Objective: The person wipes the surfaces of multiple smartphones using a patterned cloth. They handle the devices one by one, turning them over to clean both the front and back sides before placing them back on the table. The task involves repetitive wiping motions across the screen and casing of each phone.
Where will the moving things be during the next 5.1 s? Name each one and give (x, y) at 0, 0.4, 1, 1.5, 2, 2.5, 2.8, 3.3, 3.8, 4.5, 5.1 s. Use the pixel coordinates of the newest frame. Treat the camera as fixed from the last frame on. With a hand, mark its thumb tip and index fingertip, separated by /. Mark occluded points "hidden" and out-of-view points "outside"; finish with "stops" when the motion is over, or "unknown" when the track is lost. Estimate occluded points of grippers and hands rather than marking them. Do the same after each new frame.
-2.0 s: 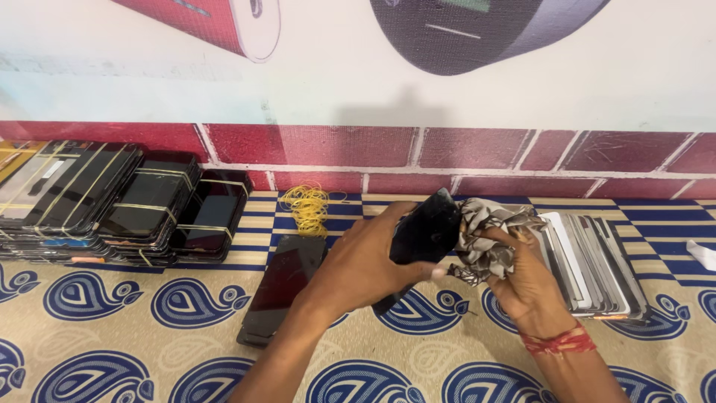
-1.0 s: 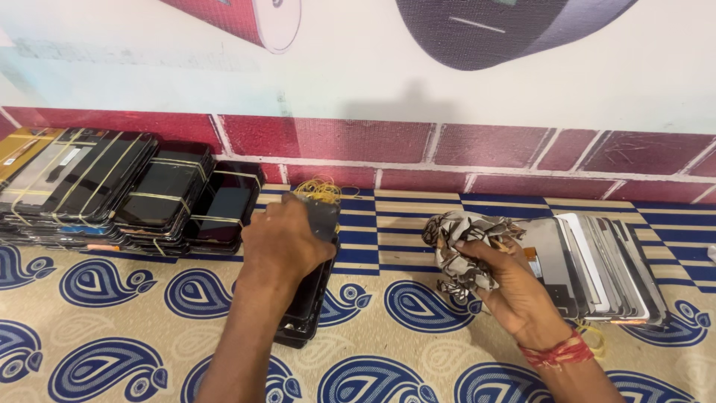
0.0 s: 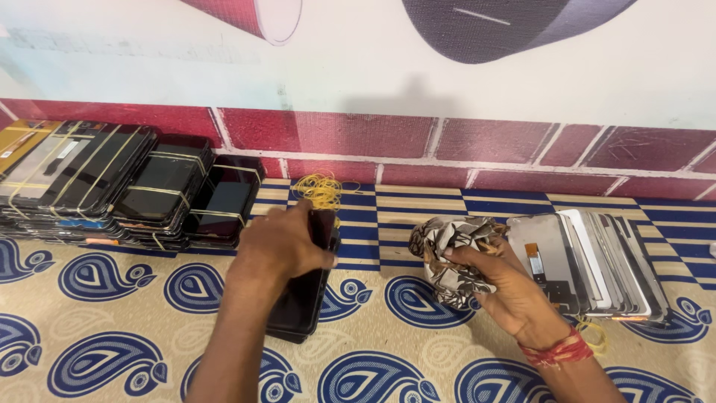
crumpled patterned cloth: (456, 257) (458, 258) (456, 259) (457, 256) (516, 223) (552, 214) (569, 210) (583, 201) (484, 227) (509, 204) (445, 244)
black phone screen panel: (307, 278) (313, 270) (311, 285) (309, 287) (292, 280) stops
black phone screen panel with gray back and orange connector: (543, 261) (543, 261) (543, 261) (543, 261) (543, 261) (543, 261) (551, 259) (504, 243) (464, 222) (475, 238) (468, 201)
left hand: (328, 263)/(305, 215) (331, 246)/(308, 194) (329, 279)/(312, 235) (315, 271)/(307, 220) (437, 267)/(431, 247) (520, 325)/(528, 303) (508, 314)/(522, 299) (477, 282)/(476, 251) (442, 270)/(439, 237) (444, 278)/(444, 248) (433, 260)/(427, 231)
right hand: (455, 255)/(451, 237) (455, 253)/(451, 238) (454, 254)/(449, 236) (455, 252)/(449, 236) (505, 224)/(510, 207) (542, 210)/(547, 193) (556, 199)/(570, 188) (573, 193)/(583, 177) (465, 243)/(477, 208) (496, 226)/(523, 193) (447, 265)/(442, 222)

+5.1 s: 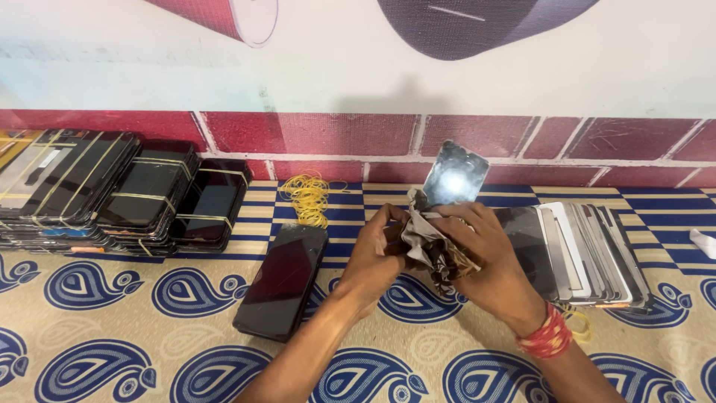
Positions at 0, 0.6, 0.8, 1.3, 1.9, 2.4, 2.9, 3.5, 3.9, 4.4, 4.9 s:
crumpled patterned cloth: (434, 240) (538, 194) (537, 199) (513, 207) (519, 211) (420, 273) (492, 208) (436, 245) (440, 241) (469, 217) (471, 227)
black phone screen panel with gray back and orange connector: (447, 196) (449, 216) (450, 219) (442, 234) (411, 229) (415, 219) (438, 259) (426, 239) (407, 228) (427, 256) (402, 227)
left hand: (423, 256)/(416, 228) (422, 262)/(426, 229) (422, 258)/(429, 221) (468, 278)/(410, 203) (395, 213)/(434, 222) (381, 218)/(414, 213) (420, 227)/(456, 216) (395, 221)/(428, 225) (378, 207)/(407, 190) (411, 220)/(437, 199) (407, 212)/(384, 172)
right hand: (436, 260)/(430, 218) (513, 197)/(535, 168) (515, 204)/(543, 178) (486, 217)/(505, 190) (524, 207)/(526, 188) (419, 300)/(413, 246) (485, 225)/(499, 188) (426, 274)/(433, 223) (425, 272)/(435, 226) (453, 249)/(471, 196) (452, 240)/(459, 215)

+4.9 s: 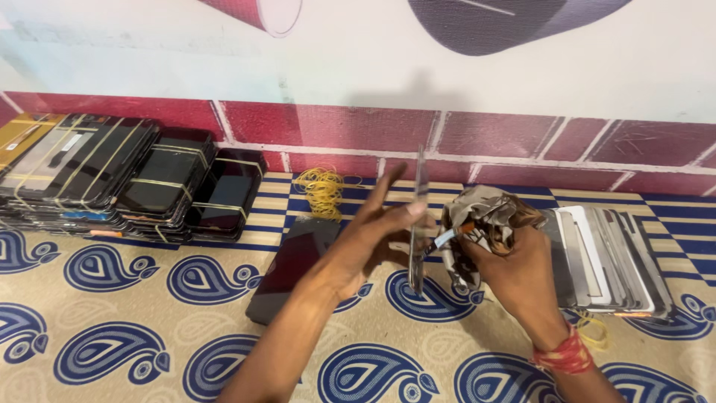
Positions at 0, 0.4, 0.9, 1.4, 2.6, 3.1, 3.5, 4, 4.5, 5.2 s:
crumpled patterned cloth: (486, 227) (446, 265) (446, 265) (446, 265) (540, 208) (558, 201) (596, 192) (570, 198) (476, 208) (514, 206)
black phone screen panel with gray back and orange connector: (418, 224) (341, 192) (305, 246) (306, 271) (292, 270) stops
cracked black phone screen panel with silver back: (558, 255) (558, 255) (558, 255) (558, 255) (558, 255) (558, 255) (537, 246) (476, 233) (464, 245) (472, 216)
left hand: (423, 210)/(400, 168) (369, 199)/(318, 127) (331, 251)/(291, 194) (325, 282)/(288, 222) (454, 283)/(447, 275) (519, 305)/(522, 282) (493, 300)/(504, 254) (455, 264)/(456, 233) (457, 267)/(460, 220) (456, 277)/(464, 219)
right hand: (465, 240)/(474, 215) (432, 282)/(430, 238) (431, 281)/(429, 239) (436, 279)/(430, 239) (518, 210)/(524, 191) (533, 200)/(543, 185) (571, 187)/(591, 177) (543, 198)/(552, 180) (474, 235)/(475, 197) (494, 220)/(506, 208)

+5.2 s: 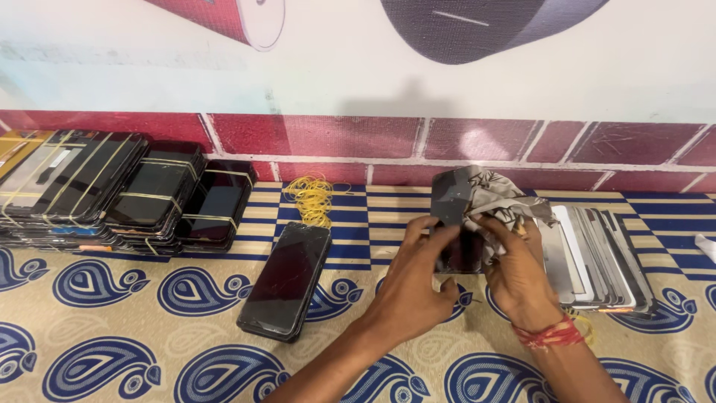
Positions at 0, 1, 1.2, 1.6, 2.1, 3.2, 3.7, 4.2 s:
crumpled patterned cloth: (501, 208) (429, 243) (457, 232) (522, 198) (506, 208) (514, 205) (545, 212) (551, 212)
cracked black phone screen panel with silver back: (456, 219) (433, 211) (449, 237) (434, 249) (312, 246) (285, 280) stops
left hand: (447, 279)/(452, 222) (412, 222)/(429, 211) (424, 234)/(444, 221) (412, 238)/(429, 225) (295, 228)/(305, 233) (307, 234)/(286, 229) (493, 294)/(472, 254) (511, 303)/(508, 263)
right hand: (483, 222)/(493, 210) (427, 274)/(426, 229) (454, 258)/(460, 210) (503, 215)/(506, 187) (486, 223)/(489, 196) (495, 219)/(499, 191) (524, 209)/(545, 200) (531, 206)/(553, 195)

